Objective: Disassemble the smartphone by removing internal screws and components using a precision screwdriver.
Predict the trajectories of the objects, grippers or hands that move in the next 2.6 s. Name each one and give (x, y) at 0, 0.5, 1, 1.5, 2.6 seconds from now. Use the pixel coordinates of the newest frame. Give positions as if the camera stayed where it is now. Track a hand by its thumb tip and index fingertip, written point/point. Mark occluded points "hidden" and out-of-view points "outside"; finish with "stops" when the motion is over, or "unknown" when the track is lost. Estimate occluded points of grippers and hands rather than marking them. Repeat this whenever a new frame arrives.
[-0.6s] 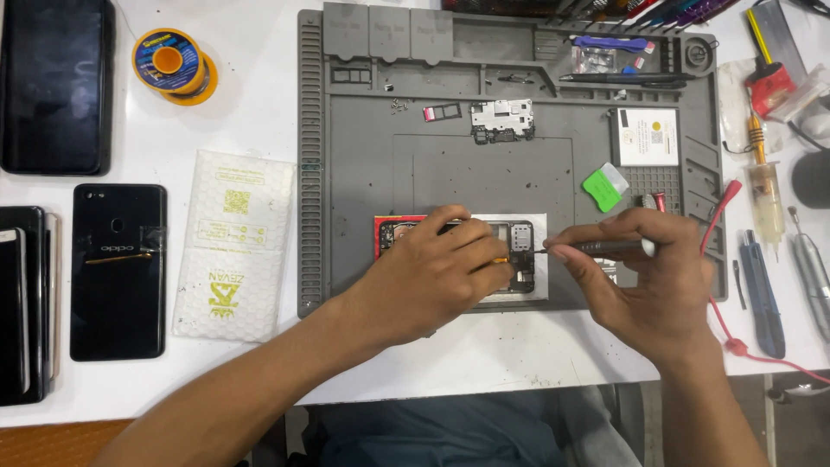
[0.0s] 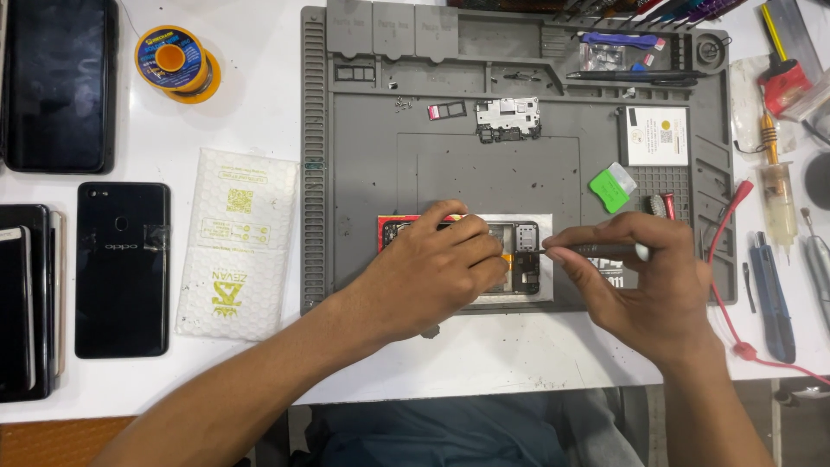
metal precision screwdriver: (594, 250) (600, 246) (619, 263) stops
left hand: (450, 274)/(488, 271) (465, 252)/(493, 263) (510, 271)/(511, 265) (512, 275)/(510, 269) (520, 279)/(517, 271)
right hand: (554, 256)/(609, 232) (560, 254)/(622, 229) (568, 267)/(648, 245) (565, 268)/(645, 246) (565, 269)/(653, 254)

